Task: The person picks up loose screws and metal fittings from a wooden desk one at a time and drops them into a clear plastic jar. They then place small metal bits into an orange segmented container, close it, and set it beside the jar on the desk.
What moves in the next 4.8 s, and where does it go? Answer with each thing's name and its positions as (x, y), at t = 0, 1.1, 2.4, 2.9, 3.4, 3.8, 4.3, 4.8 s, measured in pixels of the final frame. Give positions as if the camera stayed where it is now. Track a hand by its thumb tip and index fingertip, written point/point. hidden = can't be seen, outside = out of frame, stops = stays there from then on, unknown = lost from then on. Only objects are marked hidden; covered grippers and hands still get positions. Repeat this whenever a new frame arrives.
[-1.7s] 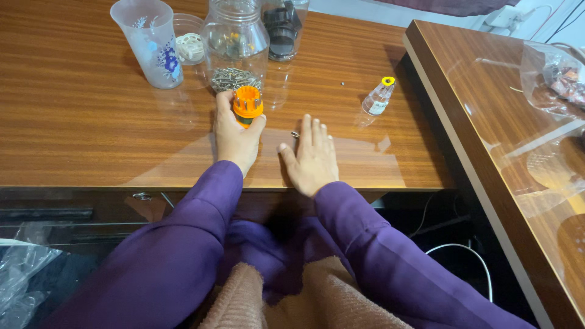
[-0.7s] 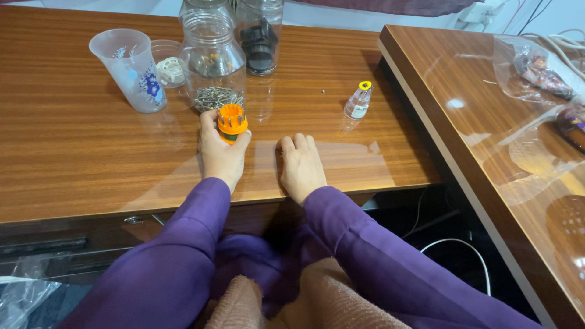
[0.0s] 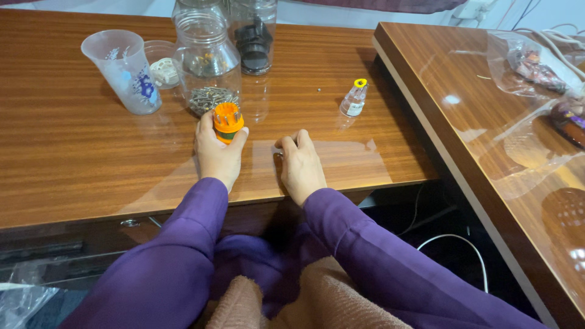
small metal bit: (278, 154) (283, 117) (244, 117) hidden hidden hidden hidden hidden
right hand: (281, 155)/(279, 146) (278, 116)/(271, 110) (249, 120)/(250, 114) (267, 126)/(267, 117) (268, 161)/(270, 133) (270, 166)/(261, 144) (296, 151)/(292, 131) (304, 150)/(304, 145)

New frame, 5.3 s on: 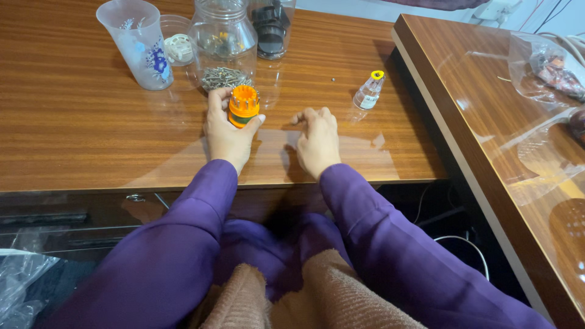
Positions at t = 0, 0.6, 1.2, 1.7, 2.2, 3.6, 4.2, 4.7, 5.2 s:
clear cover with yellow top: (369, 90) (369, 90) (369, 90) (369, 90) (369, 90) (356, 94) (340, 85) (279, 72) (262, 85)
small metal bit: (291, 124) (254, 99) (254, 103) (256, 105) hidden hidden hidden hidden hidden
right hand: (308, 128)/(298, 121) (259, 102)/(257, 95) (261, 108)/(259, 102) (261, 109)/(260, 102) (262, 118)/(254, 106) (352, 101)/(366, 70) (346, 73)/(355, 64) (295, 54)/(291, 44) (273, 67)/(268, 58)

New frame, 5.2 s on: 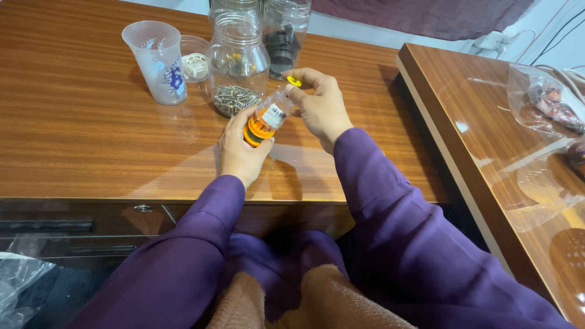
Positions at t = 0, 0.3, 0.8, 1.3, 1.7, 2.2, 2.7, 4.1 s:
clear cover with yellow top: (278, 105) (274, 108) (271, 110) (272, 112) (274, 115) stops
right hand: (287, 88)/(282, 78) (281, 91)/(277, 80) (278, 94)/(282, 80) (270, 98)/(287, 88) (272, 107)/(279, 93) (274, 112)/(275, 92) (270, 109)/(281, 88) (264, 106)/(287, 103)

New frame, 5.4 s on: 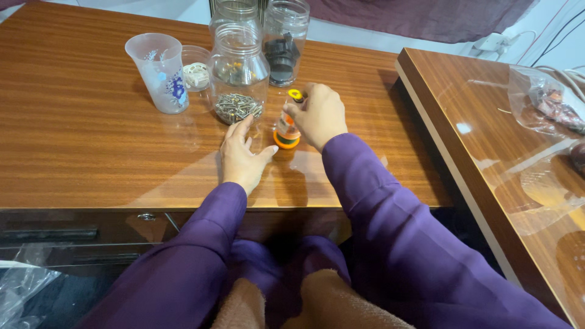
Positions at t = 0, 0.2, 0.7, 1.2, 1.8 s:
left hand: (273, 151)/(252, 116) (275, 152)/(253, 118) (272, 160)/(252, 125) (273, 161)/(253, 128) (286, 173)/(277, 118)
right hand: (285, 109)/(303, 108) (289, 112)/(306, 105) (307, 90)/(320, 89) (471, 14)/(455, 28) (349, 139)/(375, 92)

